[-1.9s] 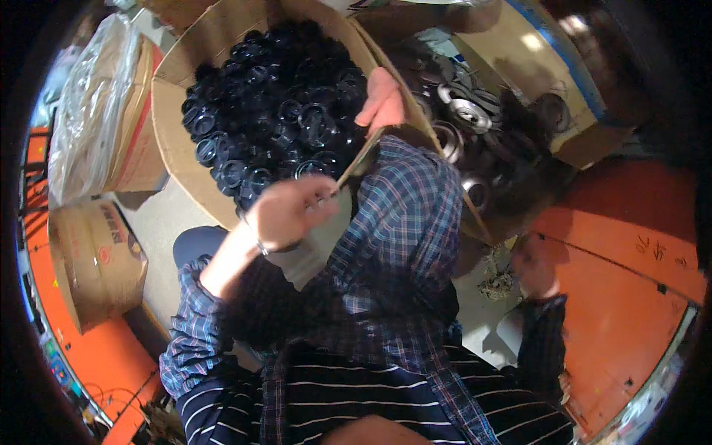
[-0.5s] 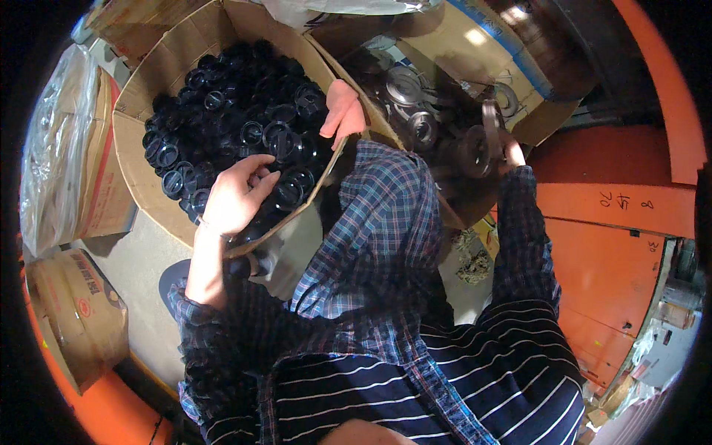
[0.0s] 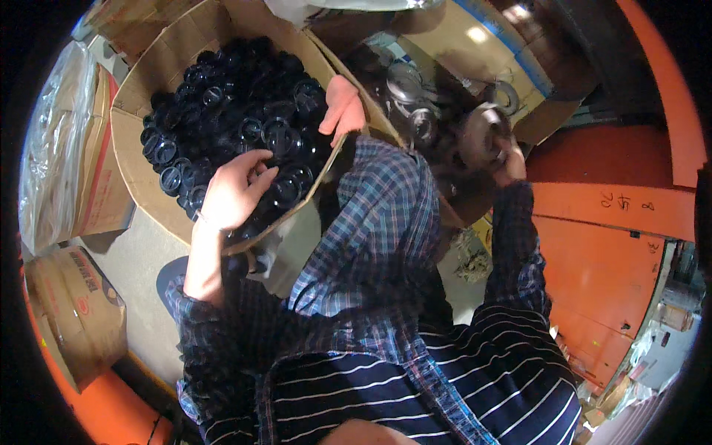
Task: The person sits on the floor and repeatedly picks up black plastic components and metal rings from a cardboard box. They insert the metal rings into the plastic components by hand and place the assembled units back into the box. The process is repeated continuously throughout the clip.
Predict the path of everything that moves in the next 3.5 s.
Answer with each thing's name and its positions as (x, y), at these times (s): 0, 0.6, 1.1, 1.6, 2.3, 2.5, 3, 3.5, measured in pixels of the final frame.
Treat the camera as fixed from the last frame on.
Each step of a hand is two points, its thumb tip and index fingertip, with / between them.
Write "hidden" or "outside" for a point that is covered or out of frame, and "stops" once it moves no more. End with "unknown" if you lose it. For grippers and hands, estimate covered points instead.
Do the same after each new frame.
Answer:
grey-brown ring: (483, 136) (294, 111) (270, 107) (258, 191) stops
grey-brown ring: hidden (299, 110) (259, 166) (228, 123) stops
bunch of grey-brown rings: hidden hidden hidden hidden hidden hidden (428, 93) (174, 152)
left hand: (270, 173)/(265, 155) (194, 120)/(239, 111) (247, 144)/(249, 127) (196, 144)/(185, 126) (230, 146)/(229, 134) (230, 146)/(230, 134) (190, 129)/(190, 118) (141, 150)/(148, 138)
right hand: (501, 135)/(490, 126) (306, 95)/(320, 62) (289, 96)/(281, 101) (444, 160)/(448, 133) (436, 190)/(427, 166) (438, 188)/(430, 164) (473, 90)/(470, 64) (451, 148)/(442, 132)

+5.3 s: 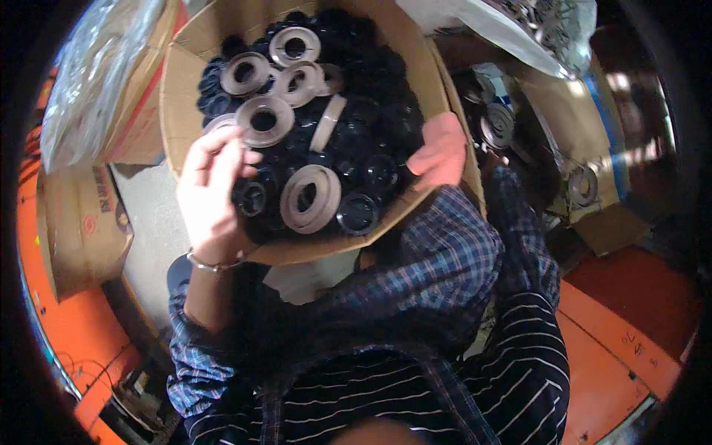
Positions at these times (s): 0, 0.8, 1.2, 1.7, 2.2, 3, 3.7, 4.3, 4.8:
grey-brown ring: (310, 199) (320, 188) (319, 182) (336, 146) (318, 136) (270, 161) (290, 165) (287, 144) (88, 58)
stack of grey-brown rings: hidden (506, 207) (511, 148) (256, 90) stops
black plastic cap: hidden hidden hidden hidden hidden (291, 170) (296, 163) (300, 157) (83, 56)
left hand: (228, 144)/(236, 130) (329, 196)/(322, 172) (332, 217)/(332, 176) (326, 206)/(328, 193) (275, 123)/(279, 125) (258, 179)/(255, 141) (313, 237)/(273, 188) (289, 199)/(261, 146) (76, 85)/(82, 61)
right hand: (444, 182)/(434, 175) (495, 193)/(500, 179) (520, 141)/(528, 104) (410, 109)/(404, 80) (393, 74)/(397, 73) (288, 196)/(268, 141) (299, 148)/(276, 133) (296, 143)/(290, 166) (312, 171)/(327, 159)

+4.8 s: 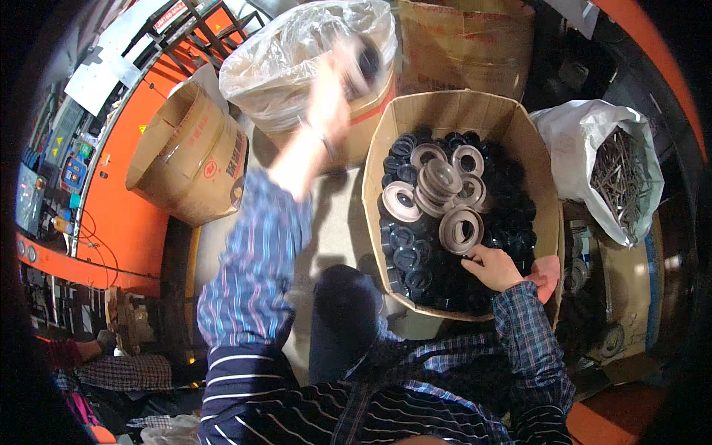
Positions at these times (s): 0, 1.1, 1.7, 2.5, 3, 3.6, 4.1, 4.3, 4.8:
grey-brown ring: (461, 230) (451, 220) (440, 232) (486, 222) (490, 220) (489, 216) (482, 211) (494, 220) hidden
black plastic cap: hidden hidden (460, 235) hidden hidden (502, 225) (496, 224) hidden hidden
left hand: (354, 78)/(360, 63) (447, 207)/(444, 201) (449, 206)/(454, 197) (488, 251)/(489, 221) (491, 248)/(492, 220) (487, 240)/(488, 214) (483, 233)/(482, 216) (487, 253)/(493, 224) (366, 26)/(328, 8)
right hand: (466, 260)/(473, 257) (488, 211)/(486, 210) (472, 225)/(474, 213) (503, 214)/(488, 207) (521, 209)/(492, 212) (496, 223)/(496, 212) (489, 228)/(508, 208) (496, 227)/(499, 216) (476, 266)/(491, 263)

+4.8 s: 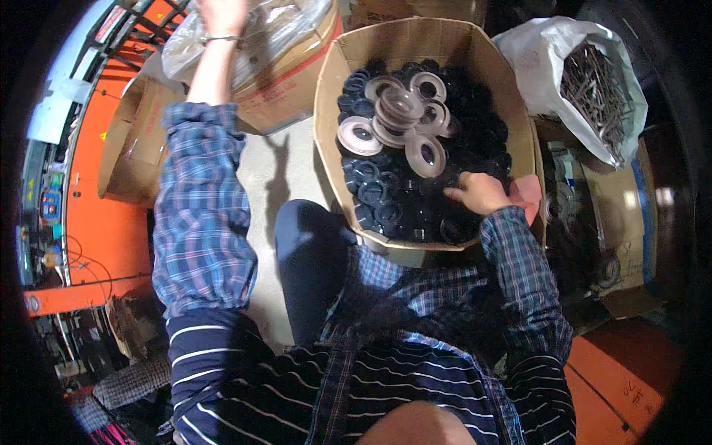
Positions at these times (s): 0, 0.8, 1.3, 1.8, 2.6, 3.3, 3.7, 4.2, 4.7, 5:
grey-brown ring: (425, 156) (421, 156) (439, 168) (433, 157) (440, 138) (437, 139) (444, 140) (424, 116) hidden hidden
grey-brown ring: (360, 136) (360, 136) (360, 136) (360, 136) (360, 136) (360, 136) (360, 136) (360, 136) (365, 140) (369, 124)
black plastic cap: (451, 180) (462, 195) (436, 165) (446, 163) (460, 147) (455, 149) (463, 150) hidden hidden hidden
black plastic cap: hidden hidden hidden hidden hidden hidden hidden hidden (454, 189) (456, 152)
left hand: outside (410, 168)/(419, 163) (414, 137)/(420, 136) (431, 148)/(440, 136) (442, 163)/(438, 143) (438, 158)/(436, 142) (445, 166)/(439, 139) (421, 146)/(416, 125) (366, 132)/(375, 103) (372, 111)/(372, 108)
right hand: (447, 193)/(464, 188) (463, 192)/(476, 187) (466, 138)/(454, 138) (441, 140)/(453, 132) (447, 158)/(461, 134) (442, 165)/(461, 129) (459, 146)/(471, 136) (469, 151)/(456, 174) (453, 205)/(464, 178) (449, 167)/(462, 142)

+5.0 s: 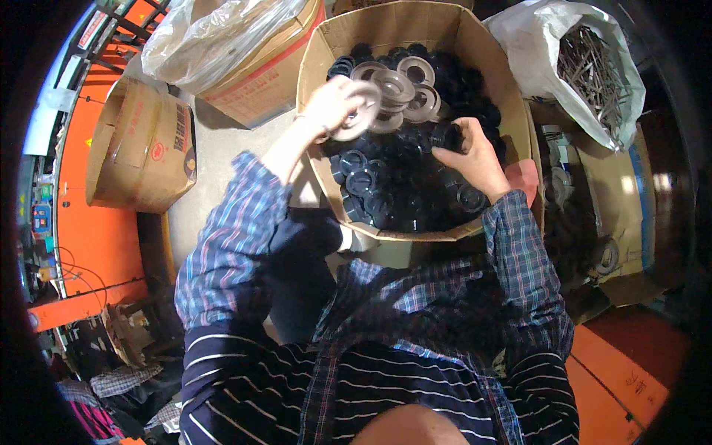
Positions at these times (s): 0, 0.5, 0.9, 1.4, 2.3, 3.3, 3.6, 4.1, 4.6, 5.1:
grey-brown ring: (354, 110) (411, 143) (431, 133) (422, 139) (460, 149) hidden hidden hidden hidden hidden
grey-brown ring: hidden hidden (379, 117) (379, 117) (379, 117) (362, 122) (398, 115) (420, 133) (445, 133) (441, 131)
black plastic cap: (447, 137) (433, 147) (450, 143) (440, 146) (464, 140) hidden hidden hidden hidden hidden
black plastic cap: hidden hidden hidden hidden hidden (436, 162) (445, 138) (438, 145) hidden hidden
left hand: (357, 97)/(357, 94) (404, 129)/(414, 114) (436, 163)/(424, 125) (419, 137)/(422, 127) (444, 184)/(454, 145) (381, 144)/(385, 124) (395, 115)/(397, 107) (419, 138)/(421, 124) (442, 173)/(446, 128) (438, 160)/(432, 124)
right hand: (440, 153)/(454, 127) (420, 169)/(437, 123) (443, 134)/(442, 137) (429, 157)/(449, 121) (476, 128)/(443, 139) (441, 162)/(441, 155) (454, 137)/(452, 122) (430, 160)/(447, 118) (461, 125)/(440, 128) (456, 126)/(440, 139)

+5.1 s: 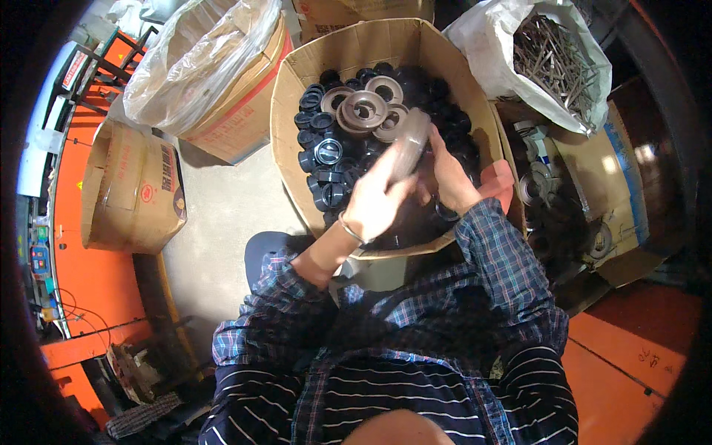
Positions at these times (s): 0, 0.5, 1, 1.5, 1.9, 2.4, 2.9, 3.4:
grey-brown ring: (408, 147) (421, 154) (156, 10) hidden hidden hidden hidden hidden
grey-brown ring: hidden hidden hidden (357, 132) (367, 139) (387, 142) (404, 150) (411, 149)
black plastic cap: hidden hidden hidden (390, 195) (419, 136) (409, 141) hidden hidden
left hand: (407, 176)/(397, 142) (411, 190)/(414, 154) (250, 19)/(245, 20) (360, 152)/(361, 142) (370, 136)/(370, 125) (394, 176)/(380, 140) (404, 186)/(397, 144) (406, 184)/(399, 143)
right hand: (422, 140)/(409, 155) (445, 131)/(413, 163) (386, 225)/(392, 202) (393, 205)/(394, 199) (417, 149)/(423, 135) (403, 149)/(405, 130) (414, 142)/(407, 135) (427, 133)/(410, 140)

